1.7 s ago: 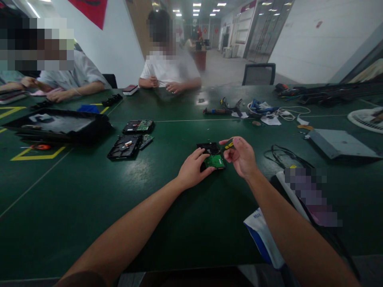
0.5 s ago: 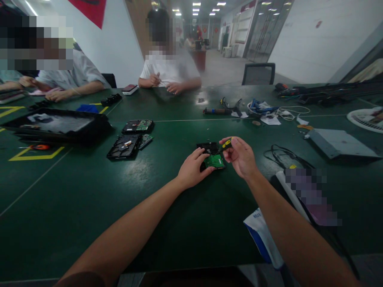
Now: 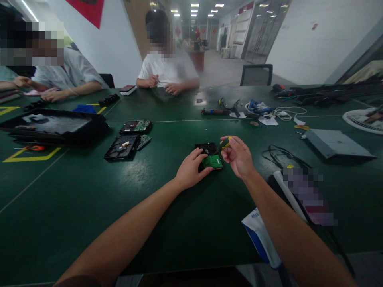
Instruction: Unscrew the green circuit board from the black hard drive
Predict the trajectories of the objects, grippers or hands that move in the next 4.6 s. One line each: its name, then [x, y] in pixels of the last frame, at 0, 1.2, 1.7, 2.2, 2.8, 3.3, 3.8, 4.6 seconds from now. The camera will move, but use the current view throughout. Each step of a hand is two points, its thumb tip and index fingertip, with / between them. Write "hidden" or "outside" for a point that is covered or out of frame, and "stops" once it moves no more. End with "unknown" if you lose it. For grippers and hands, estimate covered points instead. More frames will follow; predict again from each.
black and yellow screwdriver: [223, 144] [220, 145] [219, 144] [221, 144] [216, 142] [218, 143] [215, 142] [215, 143]
right hand: [230, 138]/[224, 139] [225, 136]/[218, 139] [221, 134]/[216, 138] [225, 134]/[219, 138] [214, 131]/[214, 137] [220, 133]/[214, 136] [215, 134]/[214, 137] [215, 135]/[213, 138]

